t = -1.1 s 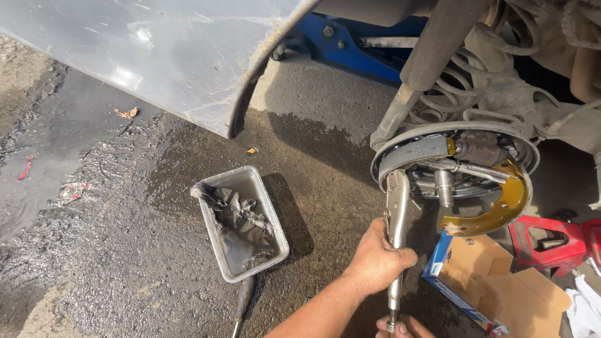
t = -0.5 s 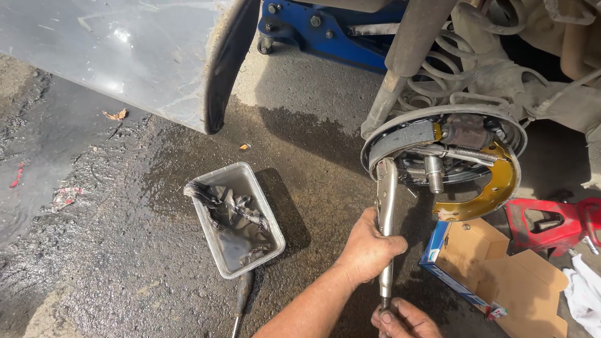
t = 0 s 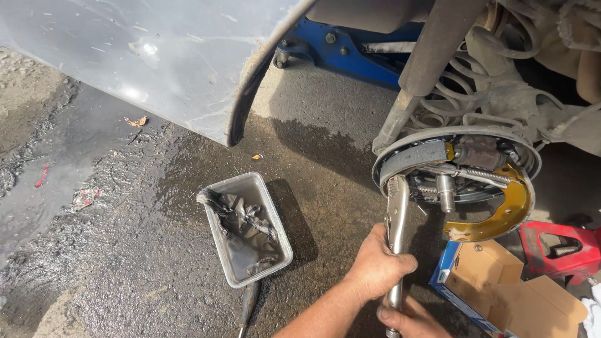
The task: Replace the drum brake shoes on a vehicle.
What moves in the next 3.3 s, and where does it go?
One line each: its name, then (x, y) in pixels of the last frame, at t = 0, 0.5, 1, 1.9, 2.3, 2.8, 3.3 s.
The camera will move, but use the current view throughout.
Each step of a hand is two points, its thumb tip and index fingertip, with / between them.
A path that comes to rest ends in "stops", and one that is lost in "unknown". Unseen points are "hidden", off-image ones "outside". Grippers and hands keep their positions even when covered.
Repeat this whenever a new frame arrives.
silver locking pliers: (396, 242) (403, 235) (385, 244) (353, 274) outside outside outside
left hand: (410, 262)/(397, 235) (414, 264)/(398, 237) (409, 266)/(398, 245) (418, 307)/(407, 280) outside outside (399, 194)/(387, 140)
right hand: (384, 310)/(380, 299) (375, 311)/(372, 287) (365, 308)/(365, 291) outside outside outside outside

